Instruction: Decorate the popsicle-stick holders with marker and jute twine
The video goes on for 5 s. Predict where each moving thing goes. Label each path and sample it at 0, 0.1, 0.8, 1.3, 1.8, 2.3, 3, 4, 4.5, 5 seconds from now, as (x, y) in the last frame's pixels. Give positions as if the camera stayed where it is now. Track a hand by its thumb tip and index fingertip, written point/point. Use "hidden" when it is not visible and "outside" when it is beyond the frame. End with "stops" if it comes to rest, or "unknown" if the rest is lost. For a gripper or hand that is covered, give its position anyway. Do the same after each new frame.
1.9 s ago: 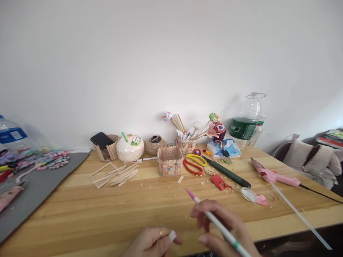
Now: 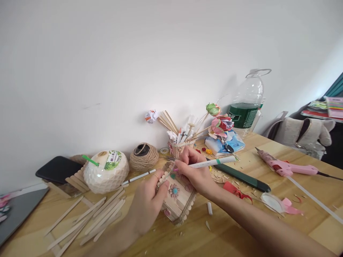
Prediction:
white marker with pink tip and green band: (205, 164) (206, 165) (207, 171) (206, 170) (206, 171) (206, 170) (206, 170) (205, 171) (209, 172) (206, 173)
right hand: (174, 161)/(187, 166) (173, 161)/(187, 168) (176, 167)/(189, 173) (176, 166)/(189, 173) (176, 167)/(190, 173) (176, 167)/(190, 174) (178, 169)/(190, 174) (180, 171)/(190, 176) (176, 166)/(187, 171) (175, 167)/(188, 175)

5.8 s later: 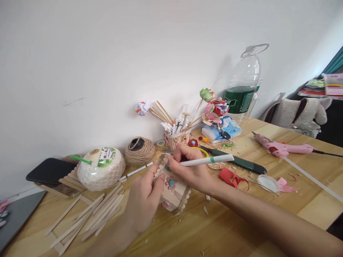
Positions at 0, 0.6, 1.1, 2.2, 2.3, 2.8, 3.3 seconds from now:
white marker with pink tip and green band: (201, 161) (199, 162) (200, 162) (199, 161) (199, 161) (199, 160) (202, 145)
left hand: (164, 173)/(166, 177) (163, 173)/(165, 179) (163, 172)/(167, 174) (163, 173)/(166, 174) (163, 172)/(167, 174) (163, 172)/(167, 173) (162, 169)/(167, 169)
right hand: (169, 159)/(182, 165) (169, 160)/(181, 166) (170, 162)/(181, 168) (172, 165)/(182, 169) (172, 164)/(182, 168) (171, 164)/(183, 167) (175, 144)/(188, 152)

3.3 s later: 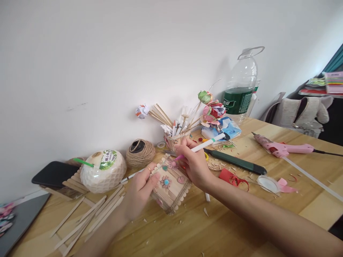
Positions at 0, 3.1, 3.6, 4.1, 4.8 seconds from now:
white marker with pink tip and green band: (200, 147) (190, 151) (190, 151) (194, 148) (201, 145)
popsicle-stick holder with flower decorations: (170, 184) (177, 190) (178, 189) (179, 188) (183, 180)
right hand: (174, 146)/(187, 154) (173, 144)/(165, 152) (173, 144)/(166, 151) (179, 140)/(173, 148) (190, 128)/(177, 138)

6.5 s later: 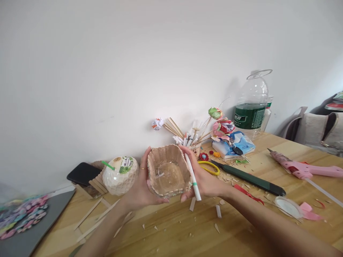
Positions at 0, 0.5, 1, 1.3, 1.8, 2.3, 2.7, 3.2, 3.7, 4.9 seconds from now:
white marker with pink tip and green band: (192, 176) (194, 182) (197, 172) (195, 166) (195, 166) (205, 165) (215, 168) (206, 179) (205, 180) (220, 158)
popsicle-stick holder with flower decorations: (169, 171) (169, 180) (173, 168) (175, 158) (163, 167) (172, 184) (186, 202) (181, 221) (181, 221) (189, 189)
right hand: (178, 204)/(176, 145) (180, 200)/(178, 148) (180, 197)/(184, 139) (174, 184)/(195, 136) (179, 171)/(178, 148) (191, 152)/(186, 147) (195, 154)/(187, 158) (186, 165)/(181, 169) (185, 167)/(182, 171) (199, 147)/(197, 151)

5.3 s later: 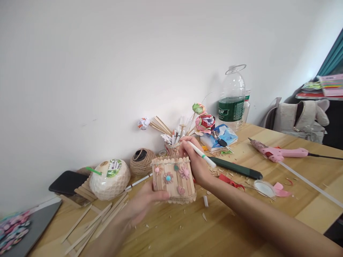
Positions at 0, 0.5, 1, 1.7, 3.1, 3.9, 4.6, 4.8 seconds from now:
white marker with pink tip and green band: (200, 152) (178, 160) (177, 164) (185, 157) (178, 160) (179, 159) (181, 169) (181, 170)
popsicle-stick holder with flower decorations: (174, 180) (145, 156) (146, 157) (152, 160) (150, 157) (156, 166) (162, 177) (163, 176)
left hand: (171, 192)/(174, 173) (148, 165)/(144, 151) (151, 168)/(147, 150) (151, 166)/(157, 165) (152, 171)/(145, 155) (151, 172)/(150, 159) (160, 195)/(154, 166) (155, 196)/(151, 166)
right hand: (183, 140)/(182, 144) (162, 160)/(168, 149) (161, 162)/(165, 154) (173, 150)/(171, 153) (166, 173)/(162, 146) (166, 168)/(163, 150) (181, 187)/(164, 157) (184, 187)/(166, 158)

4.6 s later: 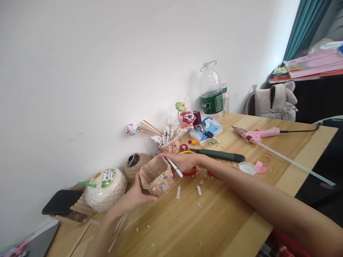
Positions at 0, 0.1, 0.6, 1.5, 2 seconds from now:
white marker with pink tip and green band: (174, 166) (174, 166) (178, 157) (212, 200) outside
left hand: (157, 194)/(149, 168) (152, 195)/(145, 168) (131, 185)/(130, 172) (163, 253)/(178, 251) unknown
right hand: (175, 182)/(157, 157) (178, 182)/(158, 158) (176, 170)/(163, 156) (204, 195)/(196, 190) outside

